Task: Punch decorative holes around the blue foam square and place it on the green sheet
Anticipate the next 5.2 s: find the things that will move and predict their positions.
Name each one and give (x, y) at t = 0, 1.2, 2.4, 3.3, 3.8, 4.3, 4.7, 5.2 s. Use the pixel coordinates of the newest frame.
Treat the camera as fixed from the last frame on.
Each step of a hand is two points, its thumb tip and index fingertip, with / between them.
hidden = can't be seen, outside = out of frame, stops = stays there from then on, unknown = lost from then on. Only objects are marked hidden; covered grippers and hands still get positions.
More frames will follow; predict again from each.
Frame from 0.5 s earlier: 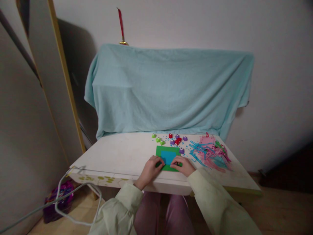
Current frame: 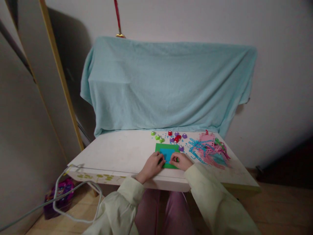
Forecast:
left hand: (165, 161)/(165, 162) (165, 162)/(161, 162) (163, 161)/(161, 160) (161, 166)/(160, 164) (158, 167)/(159, 159) (167, 163)/(163, 160) (165, 163)/(163, 160) (165, 164)/(163, 160)

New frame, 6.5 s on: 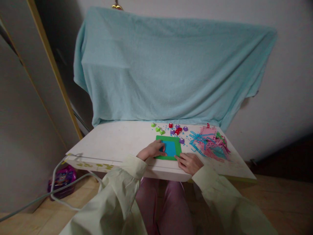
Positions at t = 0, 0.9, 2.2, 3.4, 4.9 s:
left hand: (166, 155)/(163, 152) (169, 157)/(163, 151) (163, 156)/(164, 153) (159, 154)/(163, 152) (158, 155)/(162, 150)
right hand: (179, 161)/(174, 158) (177, 161)/(171, 157) (182, 161)/(176, 156) (185, 161)/(177, 157) (160, 156)/(160, 154)

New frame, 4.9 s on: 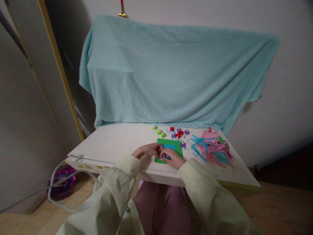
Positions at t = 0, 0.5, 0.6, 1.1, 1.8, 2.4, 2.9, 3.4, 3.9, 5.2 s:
left hand: (159, 159)/(163, 154) (158, 158)/(161, 153) (158, 158)/(161, 153) (158, 159)/(161, 153) (157, 158)/(161, 153) (160, 160)/(161, 154) (160, 160)/(162, 153) (159, 159)/(162, 155) (164, 166)/(168, 160) (164, 167)/(168, 160)
right hand: (161, 160)/(161, 158) (161, 159)/(160, 159) (161, 159)/(160, 159) (162, 160)/(161, 158) (162, 162)/(163, 161) (165, 160)/(164, 159) (164, 159)/(163, 160) (169, 161)/(166, 158) (168, 160)/(167, 159) (173, 162)/(173, 163)

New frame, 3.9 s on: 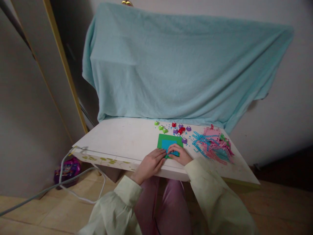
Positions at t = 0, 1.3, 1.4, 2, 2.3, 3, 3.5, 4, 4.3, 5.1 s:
purple craft hole punch: (185, 140) (185, 140) (185, 140) (185, 140) (185, 140) (185, 140) (185, 139) (186, 139) (189, 136) (178, 130)
left hand: (165, 161)/(169, 154) (165, 162)/(170, 155) (166, 162)/(170, 155) (166, 162)/(171, 155) (166, 163)/(172, 155) (165, 164)/(171, 158) (161, 158)/(168, 156) (173, 147)/(173, 138) (172, 148)/(173, 141) (173, 135)/(171, 137)
right hand: (169, 155)/(168, 154) (175, 157)/(174, 157) (176, 158)/(175, 158) (175, 157)/(175, 157) (182, 160)/(182, 160) (204, 139)/(208, 135) (182, 141)/(183, 135) (183, 141)/(183, 139) (187, 137)/(189, 134) (181, 129)/(180, 129)

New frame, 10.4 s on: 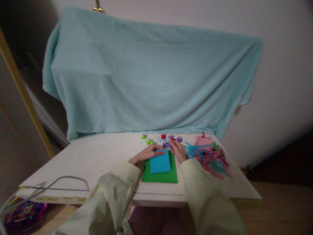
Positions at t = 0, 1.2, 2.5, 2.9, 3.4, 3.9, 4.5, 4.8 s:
purple craft hole punch: (171, 148) (167, 147) (166, 146) (178, 141) (171, 145) stops
left hand: (164, 153)/(161, 156) (162, 146)/(160, 152) (163, 145)/(159, 151) (165, 149)/(163, 150) (166, 147)/(168, 144) (165, 149)/(169, 145) (167, 150)/(168, 147) (164, 144)/(165, 142)
right hand: (170, 141)/(170, 146) (164, 147)/(166, 150) (164, 149)/(165, 148) (183, 135)/(174, 143) (173, 138)/(168, 149) (173, 139)/(169, 151) (174, 140)/(170, 153) (175, 138)/(171, 150)

